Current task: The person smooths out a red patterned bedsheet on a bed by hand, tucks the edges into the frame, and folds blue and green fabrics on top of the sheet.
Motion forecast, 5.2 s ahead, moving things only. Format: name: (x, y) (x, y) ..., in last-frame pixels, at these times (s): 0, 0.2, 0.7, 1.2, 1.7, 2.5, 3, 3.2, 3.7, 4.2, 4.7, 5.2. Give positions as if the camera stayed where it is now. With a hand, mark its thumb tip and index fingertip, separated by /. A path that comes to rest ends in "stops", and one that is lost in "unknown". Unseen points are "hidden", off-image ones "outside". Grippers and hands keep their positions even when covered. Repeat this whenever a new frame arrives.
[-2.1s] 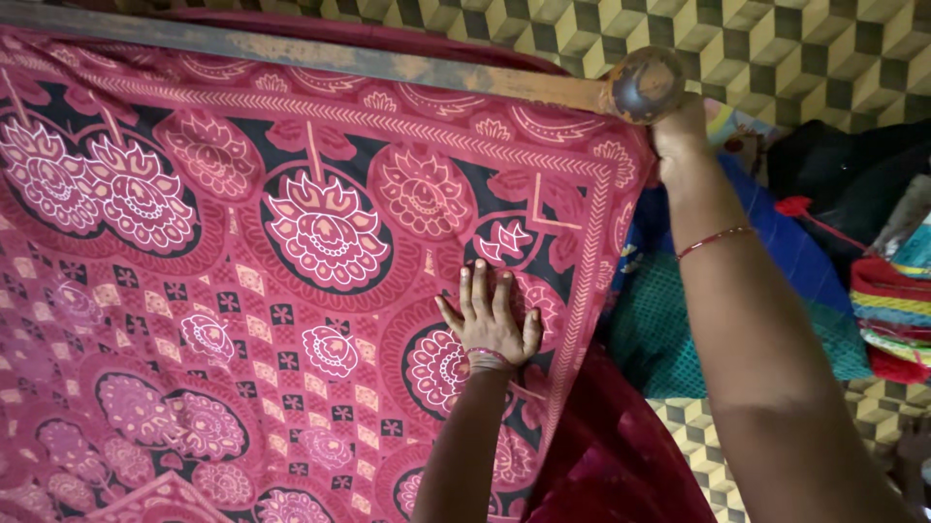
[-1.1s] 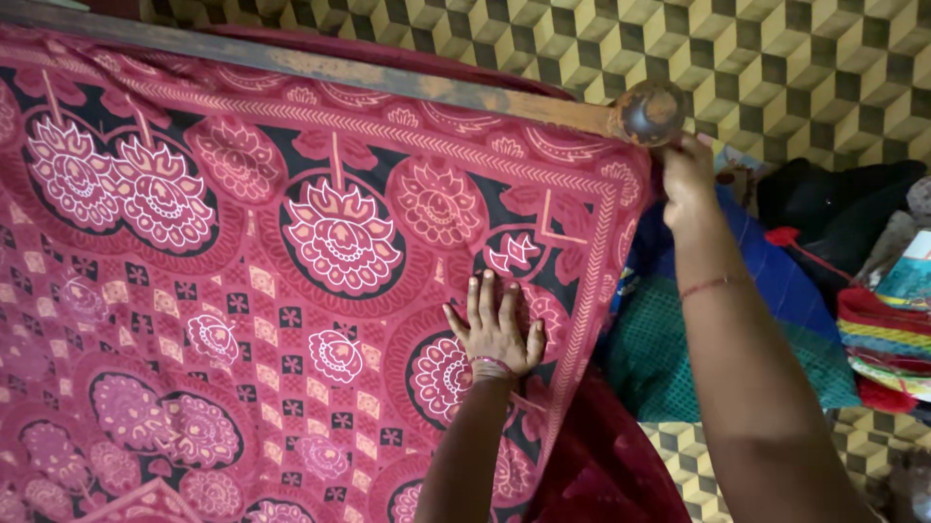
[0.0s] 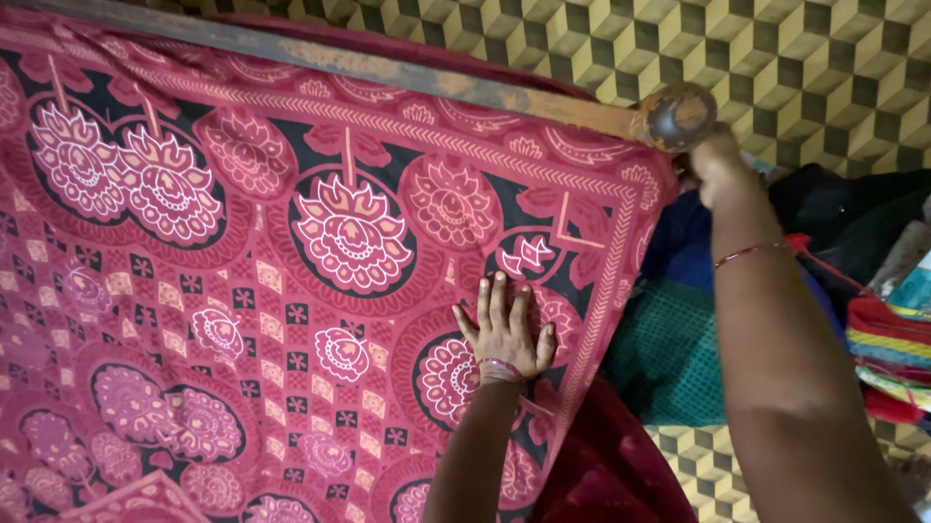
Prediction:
red floral patterned bedsheet: (305, 298) (306, 295) (308, 294) (309, 295) (308, 295) (302, 300) (301, 295) (299, 309) (313, 294) (321, 280) (312, 280) (291, 279)
left hand: (550, 322)/(523, 284) (550, 323)/(524, 285) (549, 322)/(521, 284) (547, 321)/(521, 283) (547, 323)/(520, 285) (546, 320)/(519, 282) (548, 322)/(523, 285) (548, 324)/(524, 287) (664, 245)/(675, 188) (667, 246)/(656, 180) (622, 230)/(637, 178) (625, 222)/(647, 173)
right hand: (680, 125)/(672, 133) (683, 131)/(686, 128) (665, 125)/(662, 118) (677, 141)/(654, 140) (662, 130)/(655, 129) (661, 122)/(647, 122) (668, 138)/(656, 142) (670, 142)/(664, 141) (665, 149)/(654, 142) (672, 135)/(664, 115) (648, 170)/(653, 153) (661, 149)/(654, 135)

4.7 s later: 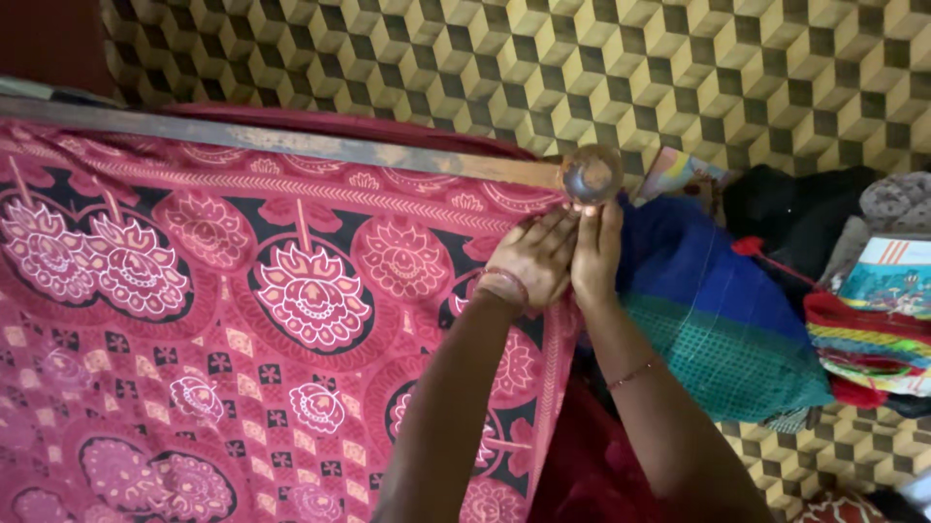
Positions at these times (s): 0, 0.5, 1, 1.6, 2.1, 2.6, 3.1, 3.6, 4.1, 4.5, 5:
red floral patterned bedsheet: (276, 349) (259, 346) outside outside outside outside outside outside outside (208, 501) (165, 478)
left hand: (568, 268)/(576, 219) (570, 261)/(583, 215) (517, 478)/(490, 432) outside outside outside outside outside outside (226, 382)/(194, 345) (71, 437)/(48, 445)
right hand: (588, 208)/(592, 190) (599, 185)/(593, 171) (436, 358)/(422, 319) outside outside outside (164, 494)/(131, 459) (288, 257)/(322, 211) (270, 329)/(273, 286) (280, 319)/(288, 275) (290, 316)/(299, 272)

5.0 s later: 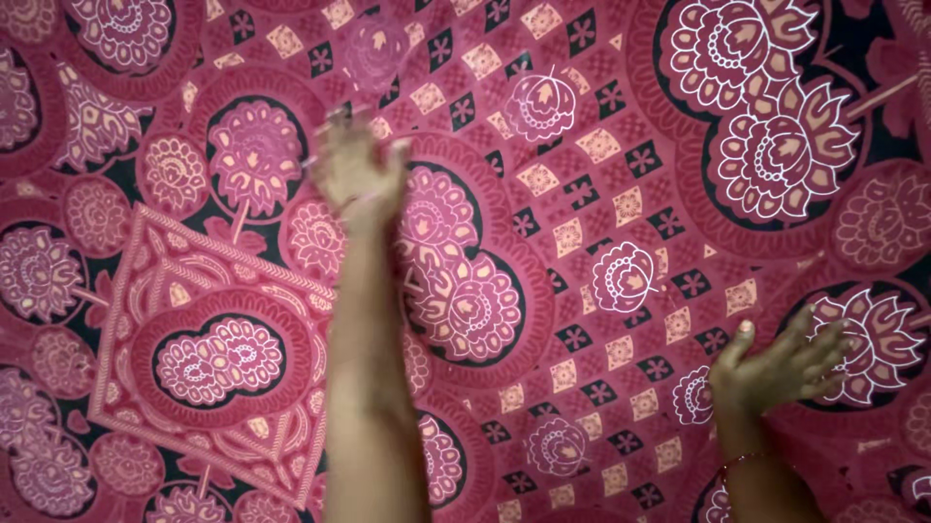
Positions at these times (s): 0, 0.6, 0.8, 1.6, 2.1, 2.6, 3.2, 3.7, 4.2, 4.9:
red floral patterned bedsheet: (436, 276) (431, 275) (433, 281) (481, 307) (415, 293) (442, 307) (385, 344) (381, 386) (330, 401) (241, 409)
left hand: (406, 141)/(359, 112) (760, 245)/(765, 165) (717, 210)/(713, 136) (492, 149)/(430, 106) (667, 221)/(660, 149) (424, 196)/(367, 164) (633, 250)/(616, 186) (332, 325)/(283, 302) (230, 475)/(184, 489) (231, 473)/(185, 486)
right hand: (750, 318)/(814, 306) (748, 318)/(811, 305) (748, 317)/(808, 306) (748, 318)/(811, 305) (749, 319)/(808, 307) (744, 315)/(809, 304) (751, 315)/(820, 304) (764, 303)/(786, 306) unknown

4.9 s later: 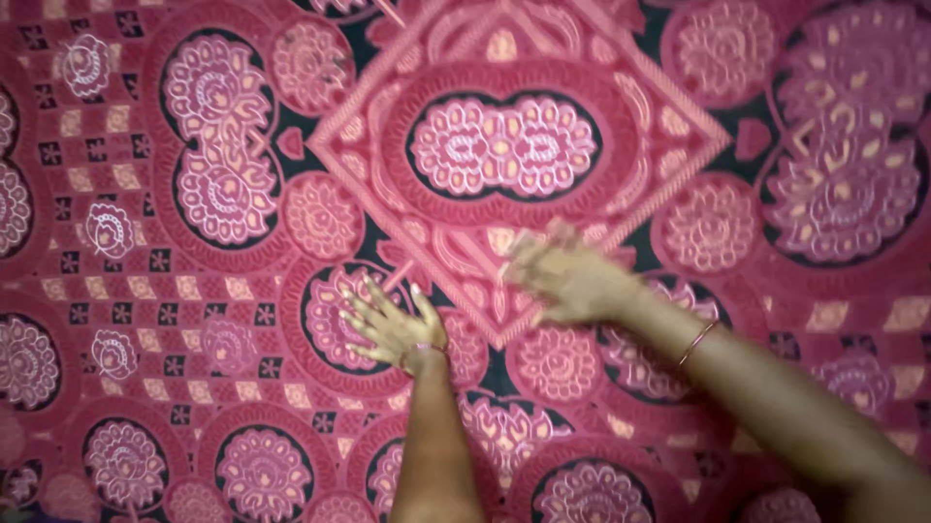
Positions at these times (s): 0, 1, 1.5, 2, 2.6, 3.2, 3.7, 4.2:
red floral patterned bedsheet: (473, 218) (487, 171) (514, 175) (506, 213) (437, 217) (457, 192) (470, 179) (445, 169)
left hand: (415, 285)/(362, 277) (418, 292)/(366, 283) (415, 288)/(362, 281) (412, 288)/(361, 281) (421, 288)/(369, 280) (549, 333)/(588, 285) outside (456, 40)/outside
right hand: (536, 327)/(507, 278) (509, 133)/(508, 73) (910, 81)/outside (469, 355)/(443, 303) (545, 252)/(573, 195) (687, 271)/(744, 242) (685, 279)/(740, 250) (689, 274)/(741, 250)

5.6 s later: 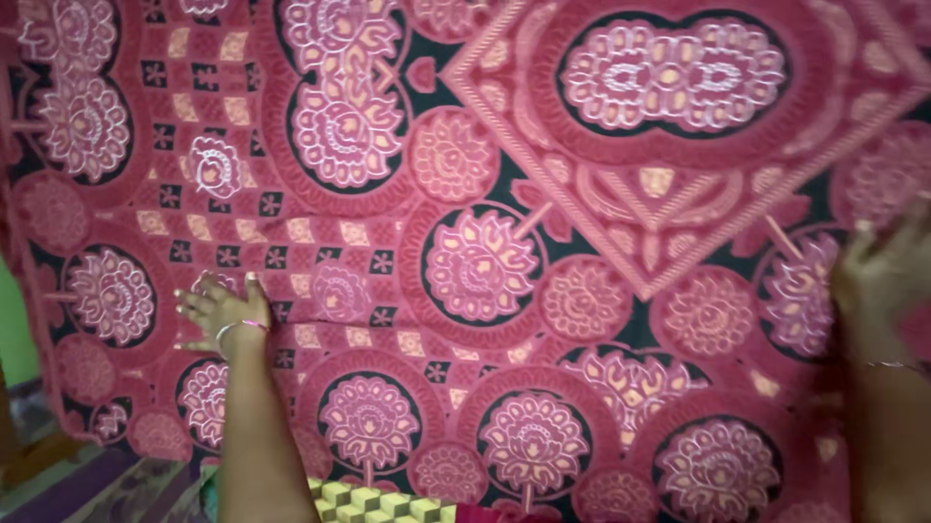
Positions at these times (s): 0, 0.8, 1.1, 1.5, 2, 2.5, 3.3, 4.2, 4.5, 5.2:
red floral patterned bedsheet: (502, 211) (611, 265) (600, 272) (570, 265) (406, 240) (330, 165) (332, 93) (266, 73) (264, 86) (264, 112)
left hand: (258, 270)/(196, 272) (460, 360)/(412, 333) (381, 419)/(329, 420) (474, 409)/(425, 381) (419, 366)/(412, 323) (260, 153)/(207, 104) outside outside (151, 22)/outside (49, 70)/outside

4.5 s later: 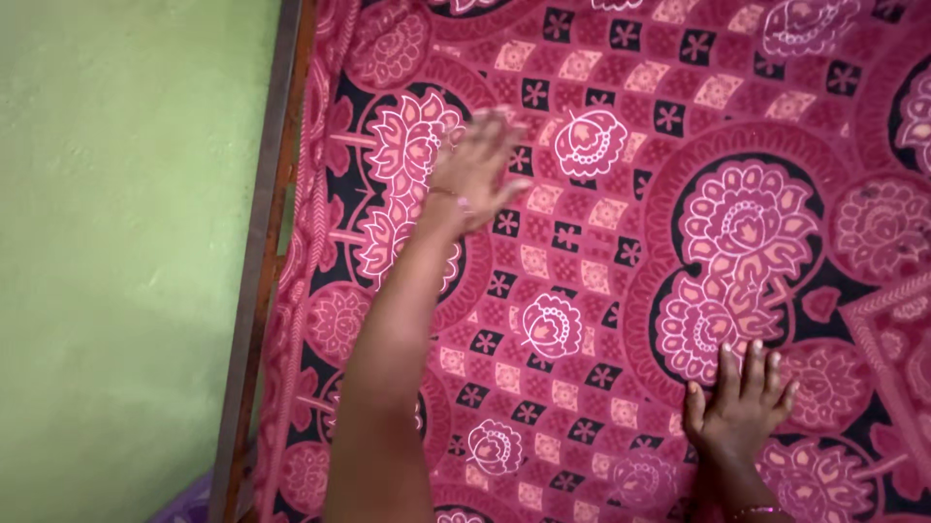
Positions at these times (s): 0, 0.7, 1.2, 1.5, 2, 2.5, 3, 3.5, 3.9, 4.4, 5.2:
red floral patterned bedsheet: (618, 261) (610, 286) (585, 306) (618, 308) (616, 392) (678, 462) (721, 509) (799, 509) (827, 514) (874, 476) outside
left hand: (518, 173)/(498, 113) (372, 179)/(325, 167) (362, 173)/(316, 176) (441, 278)/(405, 237) (449, 376)/(414, 331) (399, 419)/(356, 397) outside/(435, 510) outside outside outside outside
right hand: (692, 378)/(727, 345) (689, 374)/(725, 342) (692, 374)/(729, 342) (696, 378)/(733, 344) (693, 376)/(729, 343) outside outside outside outside outside outside

